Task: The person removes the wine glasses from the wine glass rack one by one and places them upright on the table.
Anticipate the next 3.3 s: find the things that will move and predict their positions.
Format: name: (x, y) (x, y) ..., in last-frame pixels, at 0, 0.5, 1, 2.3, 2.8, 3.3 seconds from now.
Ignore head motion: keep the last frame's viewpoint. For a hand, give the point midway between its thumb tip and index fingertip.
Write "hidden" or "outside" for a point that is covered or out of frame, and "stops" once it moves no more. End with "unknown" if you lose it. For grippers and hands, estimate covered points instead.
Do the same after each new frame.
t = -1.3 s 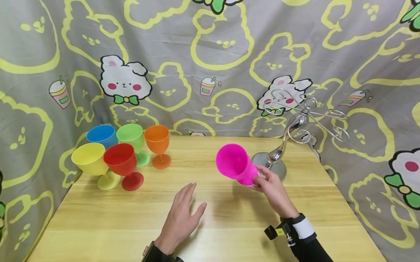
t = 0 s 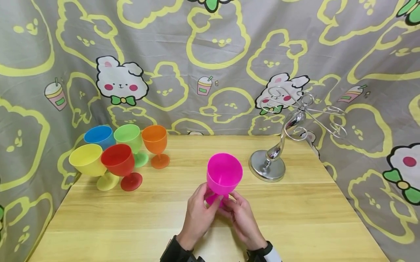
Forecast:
magenta plastic wine glass: (223, 179) (215, 182) (215, 181) (171, 173) (162, 172) (152, 167)
left hand: (224, 190) (217, 190) (216, 189) (177, 182) (167, 182) (158, 177)
right hand: (227, 195) (223, 196) (222, 196) (252, 195) stops

